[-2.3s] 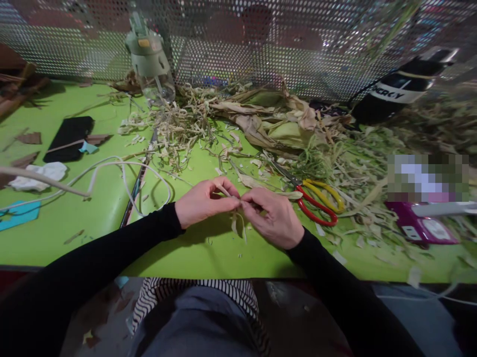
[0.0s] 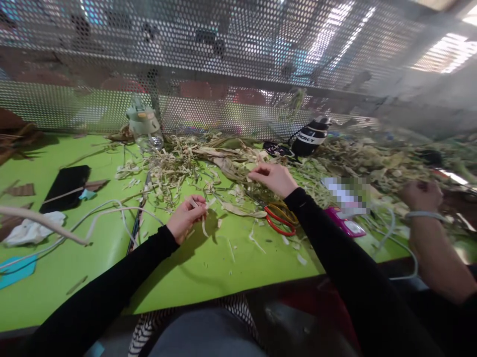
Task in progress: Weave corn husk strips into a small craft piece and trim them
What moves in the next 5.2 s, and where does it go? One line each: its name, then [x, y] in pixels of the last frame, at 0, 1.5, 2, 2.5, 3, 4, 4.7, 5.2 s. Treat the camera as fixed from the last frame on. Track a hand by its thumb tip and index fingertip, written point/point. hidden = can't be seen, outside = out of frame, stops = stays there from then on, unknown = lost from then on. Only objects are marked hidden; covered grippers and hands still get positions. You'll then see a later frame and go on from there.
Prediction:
knotted corn husk craft piece: [204, 208] [207, 213] [209, 214] [208, 211] [207, 212] [217, 201] [217, 204] [234, 203]
tangle of thin green husk fibers: [261, 193] [261, 193] [259, 196] [248, 189] [248, 187] [243, 190] [238, 193] [251, 197]
left hand: [209, 207]/[204, 202] [212, 212]/[206, 205] [213, 214]/[208, 207] [213, 212]/[210, 203] [212, 212]/[209, 204] [224, 203]/[225, 182] [223, 208]/[225, 183] [241, 203]/[250, 177]
right hand: [249, 172]/[252, 177] [274, 193]/[278, 198] [268, 197]/[274, 199] [248, 165]/[251, 165] [241, 168]/[246, 167] [257, 179]/[258, 178] [250, 203]/[250, 205] [256, 180]/[258, 181]

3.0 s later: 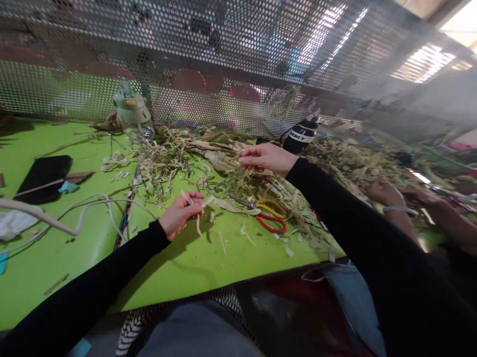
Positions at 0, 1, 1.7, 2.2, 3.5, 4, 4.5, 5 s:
knotted corn husk craft piece: [200, 206] [210, 196] [210, 199] [228, 197] [193, 191] [195, 199] [198, 201] [200, 204]
tangle of thin green husk fibers: [242, 180] [234, 184] [229, 187] [237, 188] stops
thin green husk strand: hidden hidden hidden [245, 172] [199, 189] [197, 195] [200, 197] [203, 199]
left hand: [205, 206]/[202, 198] [217, 198]/[218, 177] [216, 202]/[219, 177] [235, 197]/[244, 171] [194, 193]/[191, 183] [195, 195]/[192, 186] [200, 197]/[198, 193] [205, 200]/[202, 199]
right hand: [236, 162]/[240, 161] [251, 174]/[252, 172] [242, 197]/[242, 199] [250, 174]/[252, 175] [200, 193]/[200, 195] [197, 197]/[198, 197] [199, 198]/[204, 199] [200, 201]/[205, 197]

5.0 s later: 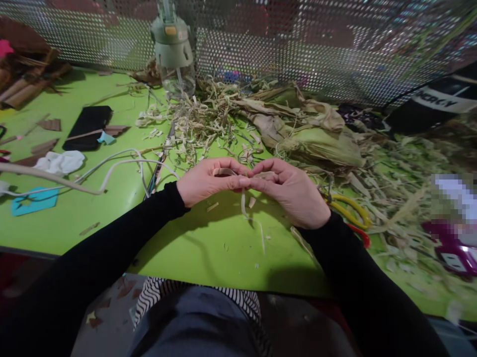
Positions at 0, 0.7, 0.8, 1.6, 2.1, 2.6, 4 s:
knotted corn husk craft piece: [244, 184] [243, 182] [244, 184] [242, 181] [249, 173] [243, 172] [240, 167]
thin green husk strand: [250, 178] [247, 172] [248, 173] [249, 172] hidden hidden [235, 182]
left hand: [254, 180]/[247, 177] [254, 170]/[244, 171] [257, 174]/[245, 175] [247, 168]/[239, 169] [247, 164]/[238, 167] [244, 162]/[234, 171] [232, 166]/[232, 170]
right hand: [246, 180]/[252, 176] [249, 174]/[249, 169] [250, 174]/[251, 173] [252, 173]/[253, 177] [245, 179]/[244, 182] [233, 182]/[237, 175] [239, 188]/[235, 187]

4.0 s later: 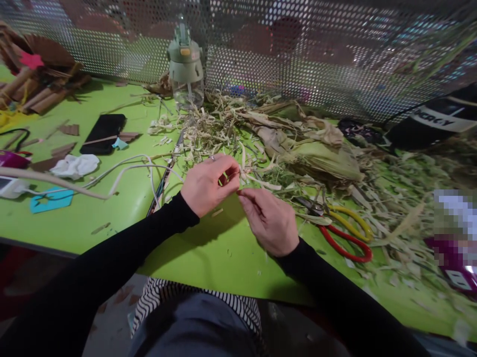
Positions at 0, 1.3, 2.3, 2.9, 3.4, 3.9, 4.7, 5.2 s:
knotted corn husk craft piece: [244, 177] [268, 239] [252, 211] [262, 206] [259, 199] [259, 205] [250, 186] [253, 185]
thin green husk strand: [238, 190] [264, 218] [250, 202] hidden hidden [266, 203] hidden hidden
left hand: [237, 176]/[236, 179] [254, 228]/[258, 232] [240, 205]/[242, 208] [253, 207]/[254, 207] [242, 198]/[246, 202] [244, 201]/[248, 204] [241, 189]/[242, 190] [251, 185]/[247, 188]
right hand: [243, 196]/[238, 195] [260, 210]/[261, 214] [253, 201]/[251, 204] [266, 194]/[261, 189] [266, 205]/[261, 202] [274, 202]/[269, 206] [254, 199]/[255, 197] [255, 195]/[259, 183]

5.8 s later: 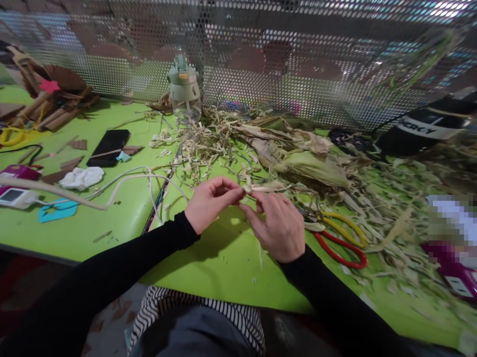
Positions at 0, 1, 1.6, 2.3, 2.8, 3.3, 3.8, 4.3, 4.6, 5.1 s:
knotted corn husk craft piece: [247, 190] [245, 201] [245, 202] [251, 203] [249, 208] [249, 210] [253, 222] [251, 219] [242, 203] [240, 209]
left hand: [243, 190]/[238, 191] [244, 199]/[244, 198] [246, 198]/[244, 198] [247, 207]/[251, 199] [246, 208]/[248, 194] [245, 203]/[247, 201] [248, 211]/[243, 210] [252, 214]/[245, 212] [241, 203]/[240, 205] [240, 213]/[240, 215]
right hand: [244, 203]/[246, 195] [250, 204]/[247, 195] [248, 207]/[247, 198] [251, 205]/[249, 207] [247, 206]/[244, 204] [253, 203]/[251, 203] [250, 211]/[246, 210] [247, 209]/[246, 204] [245, 205]/[245, 203] [245, 208]/[239, 209]

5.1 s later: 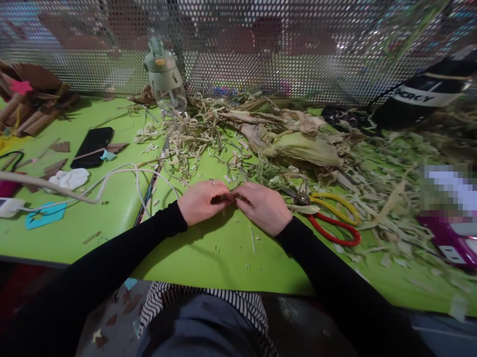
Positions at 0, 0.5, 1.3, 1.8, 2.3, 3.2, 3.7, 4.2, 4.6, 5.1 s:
knotted corn husk craft piece: [233, 197] [227, 196] [228, 200] [227, 200] [226, 201] [225, 202] [227, 200] [226, 196] [226, 198] [227, 190]
thin green husk strand: hidden [234, 196] [230, 193] [230, 193] [229, 193] [230, 193] [228, 190] [228, 188] [228, 191] hidden
left hand: [232, 201]/[232, 203] [232, 198]/[226, 193] [230, 195]/[227, 193] [231, 196]/[226, 192] [229, 195]/[225, 190] [230, 198]/[226, 193] [227, 188]/[223, 187] [228, 194]/[223, 185] [226, 196]/[224, 183] [227, 191]/[226, 184]

